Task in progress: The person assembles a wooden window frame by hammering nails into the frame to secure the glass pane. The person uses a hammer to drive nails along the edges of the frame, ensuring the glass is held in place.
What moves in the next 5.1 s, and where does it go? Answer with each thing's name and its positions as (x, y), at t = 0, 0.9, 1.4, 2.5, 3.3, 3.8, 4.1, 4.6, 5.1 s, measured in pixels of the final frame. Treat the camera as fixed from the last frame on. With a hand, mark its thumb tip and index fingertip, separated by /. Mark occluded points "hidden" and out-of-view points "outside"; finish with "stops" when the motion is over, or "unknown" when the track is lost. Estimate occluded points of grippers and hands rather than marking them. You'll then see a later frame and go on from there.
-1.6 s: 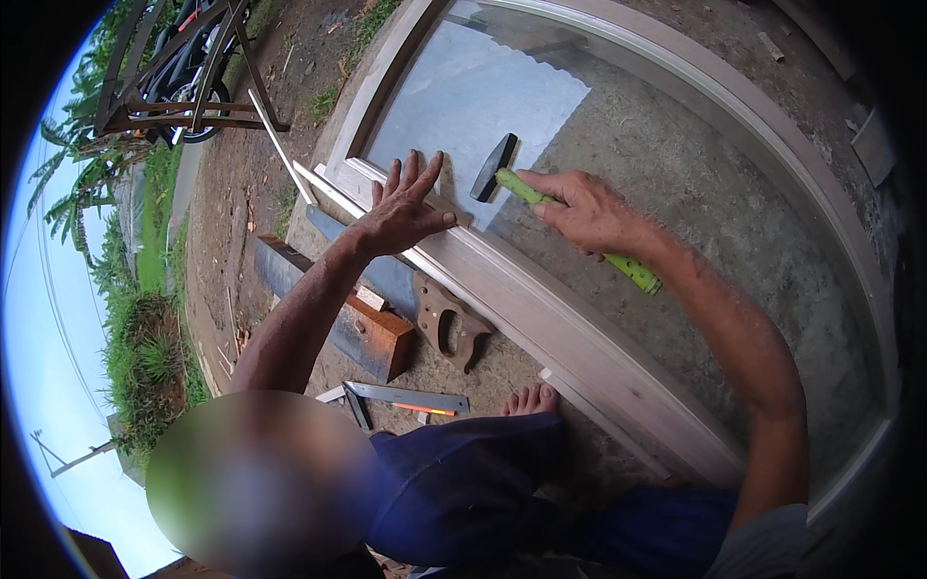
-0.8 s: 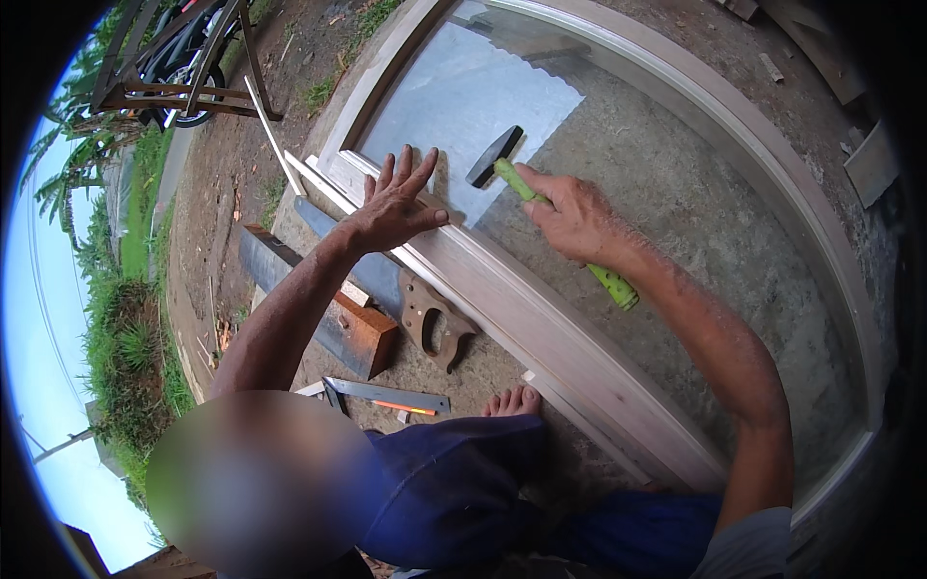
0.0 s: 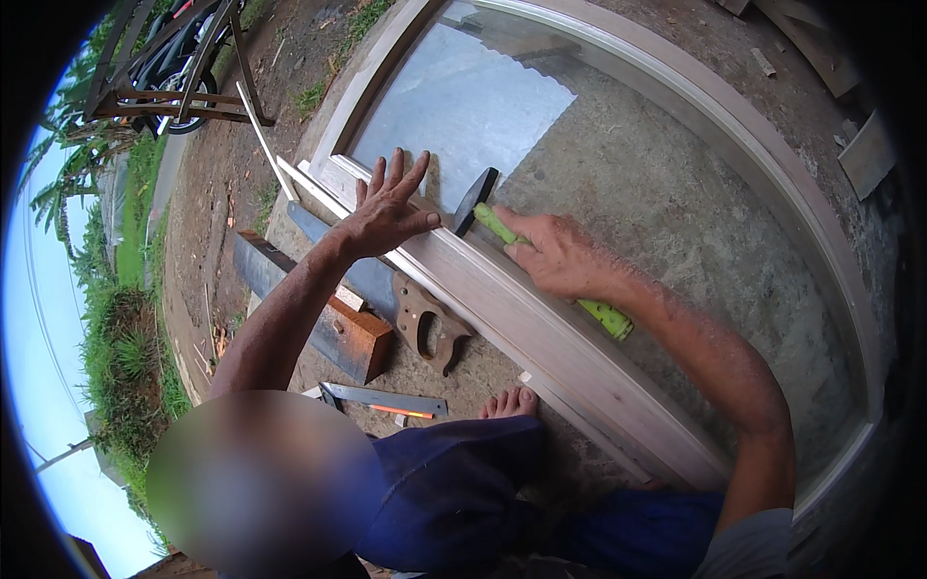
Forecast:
hammer with green handle: (501, 227) hidden hidden hidden (419, 182) (391, 144) (392, 137) (380, 122) (363, 131)
left hand: (443, 227)/(424, 157) (785, 363)/(786, 353) (848, 477)/(849, 470) (831, 513)/(835, 506) (295, 145)/(299, 146) (330, 143)/(332, 143) (334, 138)/(336, 139) (334, 137)/(337, 137) (328, 142)/(331, 140)

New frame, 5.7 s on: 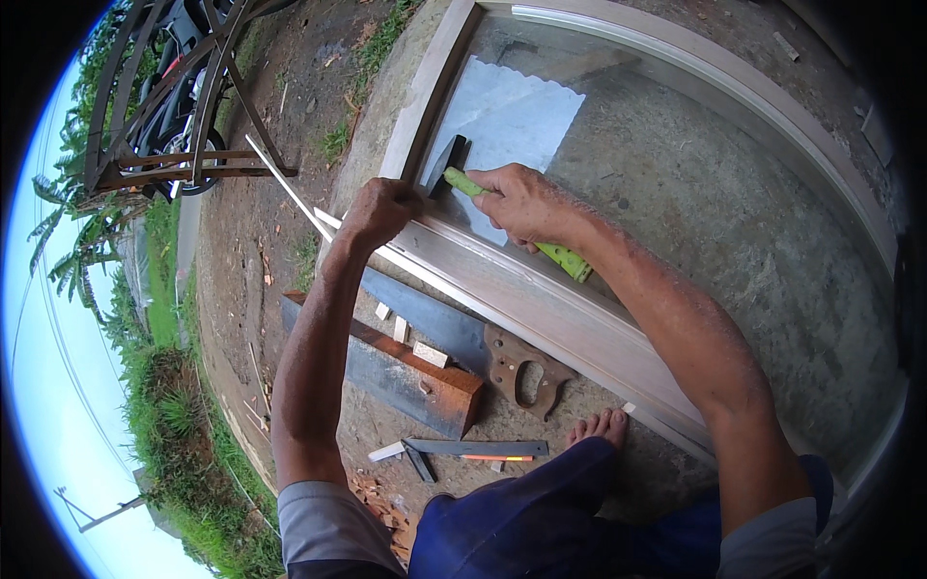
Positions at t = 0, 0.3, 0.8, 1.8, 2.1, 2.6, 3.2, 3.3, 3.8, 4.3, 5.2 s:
hammer with green handle: (472, 190) (470, 203) (382, 246) (422, 212) (421, 204) (419, 224) (423, 192) (410, 228) (410, 216) (425, 222) hidden
left hand: (415, 212)/(416, 202) (384, 215)/(357, 206) (373, 229)/(369, 214) (370, 222)/(364, 213) (364, 225)/(357, 213) (368, 230)/(361, 223) (358, 231)/(355, 227) (356, 230)/(353, 226) (352, 224)/(349, 220) (365, 227)/(361, 223) (532, 342)/(523, 317)
right hand: (476, 204)/(465, 184) (475, 213)/(469, 192) (442, 273)/(392, 237) (424, 220)/(421, 197) (424, 220)/(424, 194) (419, 229)/(421, 201) (418, 224)/(424, 194) (411, 231)/(416, 200) (408, 219)/(410, 188) (422, 232)/(420, 209) unknown

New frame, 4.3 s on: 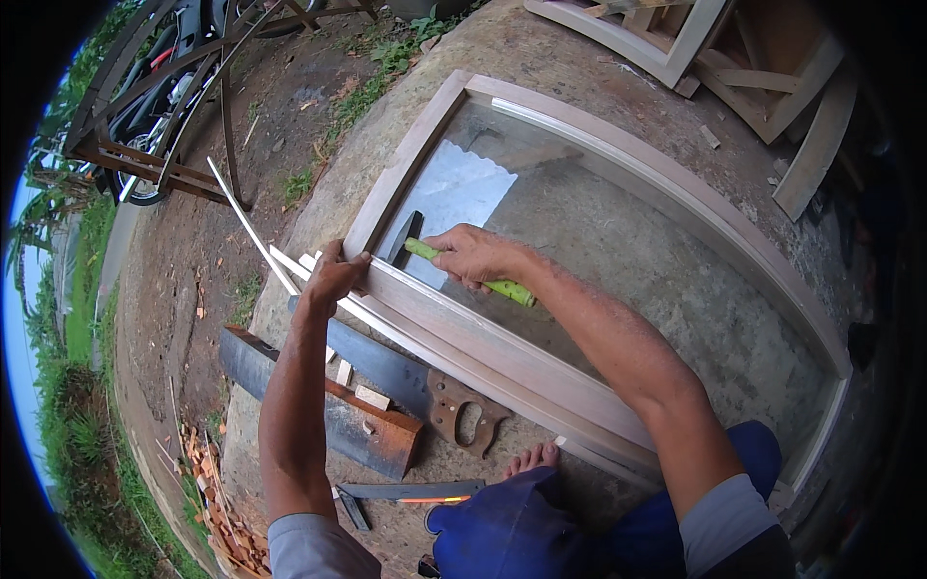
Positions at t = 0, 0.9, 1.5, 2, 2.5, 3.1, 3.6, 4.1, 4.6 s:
hammer with green handle: (430, 253) (800, 390) (826, 525) (838, 518) (832, 519) (839, 497) (844, 479) hidden hidden
left hand: (370, 253)/(359, 252) (523, 334)/(515, 317) (825, 426)/(825, 422) (841, 438)/(841, 434) (841, 437)/(840, 434) (846, 418)/(847, 415) (855, 363)/(854, 354) (865, 417)/(864, 416) (858, 417)/(855, 419)
right hand: (432, 259)/(422, 244) (797, 412)/(800, 372) (818, 532)/(827, 522) (833, 521)/(839, 512) (828, 522)/(832, 513) (836, 500)/(838, 491) (838, 488)/(844, 475) unknown

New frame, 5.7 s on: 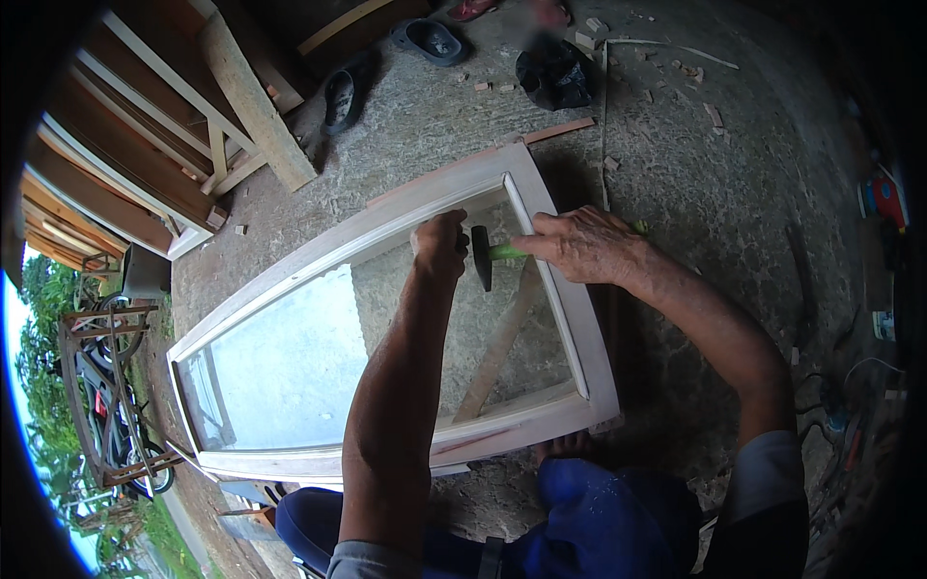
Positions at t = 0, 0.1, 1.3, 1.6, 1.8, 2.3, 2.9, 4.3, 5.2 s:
hammer with green handle: (514, 250) (510, 248) (506, 232) (499, 223) (532, 208) (628, 237) (613, 240) stops
left hand: (464, 211)/(451, 215) (465, 208)/(450, 211) (459, 195)/(454, 203) (457, 196)/(454, 204) (452, 196)/(455, 207) (237, 299)/(245, 313) (237, 313)/(231, 307) (242, 304)/(241, 301) (244, 303)/(237, 292)
right hand: (554, 249)/(522, 243) (551, 244)/(519, 241) (532, 219)/(516, 216) (526, 223)/(505, 216) (552, 215)/(534, 192) (625, 257)/(628, 235) (458, 187)/(480, 144) (442, 190)/(467, 144) (444, 189)/(472, 143)

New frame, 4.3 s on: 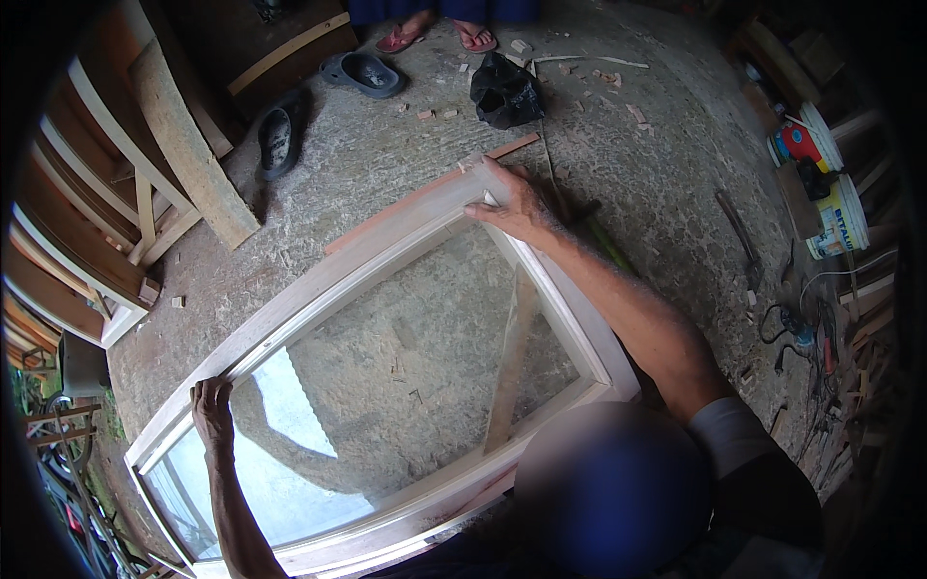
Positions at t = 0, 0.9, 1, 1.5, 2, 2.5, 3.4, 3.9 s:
hammer with green handle: (604, 239) (604, 239) (604, 239) (604, 239) (603, 237) (545, 191) (497, 198) (510, 236)
left hand: (224, 387)/(220, 384) (228, 385)/(216, 372) (245, 358)/(225, 338) (440, 226)/(419, 214) (439, 233)/(409, 221) (438, 235)/(407, 223) stops
right hand: (465, 210)/(482, 160) (465, 209)/(481, 160) (463, 209)/(478, 161) (473, 201)/(487, 156) (593, 235)/(603, 212) (561, 203)/(550, 172) (526, 214)/(498, 184) (527, 241)/(499, 224)

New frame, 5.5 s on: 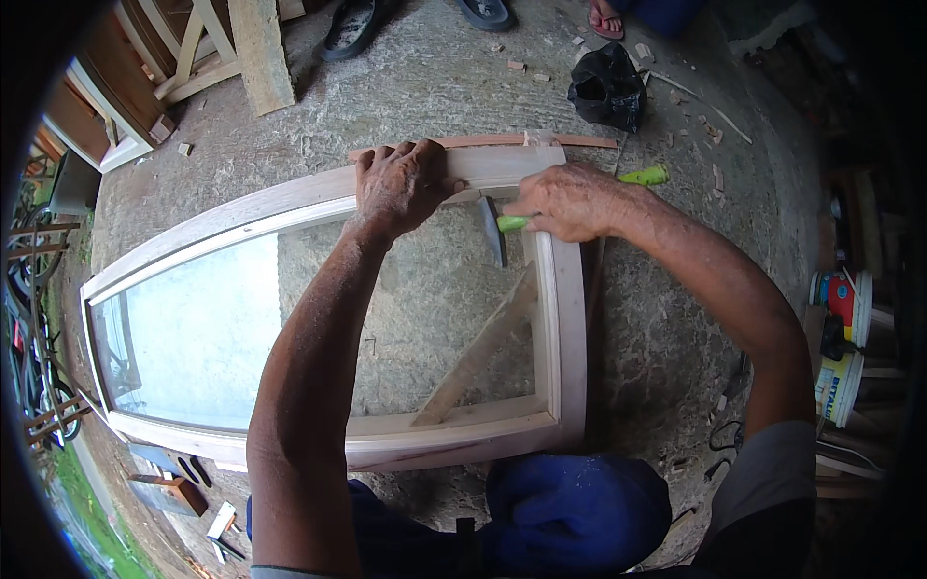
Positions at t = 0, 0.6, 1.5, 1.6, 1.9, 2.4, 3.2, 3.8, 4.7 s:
hammer with green handle: (521, 221) (520, 257) (507, 243) (496, 230) (501, 251) (494, 272) (465, 313) (451, 292) (283, 322)
small metal nail: hidden hidden hidden hidden hidden (346, 348) (249, 314) (258, 292) (247, 283)
left hand: (460, 185)/(435, 159) (460, 188)/(435, 162) (446, 194)/(424, 166) (441, 198)/(419, 173) (417, 211)/(406, 185) (335, 351)/(337, 344) (236, 313)/(245, 309) (243, 284)/(245, 282) (244, 271)/(235, 279)
right hand: (536, 248)/(515, 240) (528, 249)/(508, 239) (512, 239)/(506, 226) (507, 243)/(500, 228) (509, 268)/(498, 245) (499, 291)/(492, 266) (469, 332)/(466, 307) (457, 312)/(453, 283) (287, 337)/(293, 321)

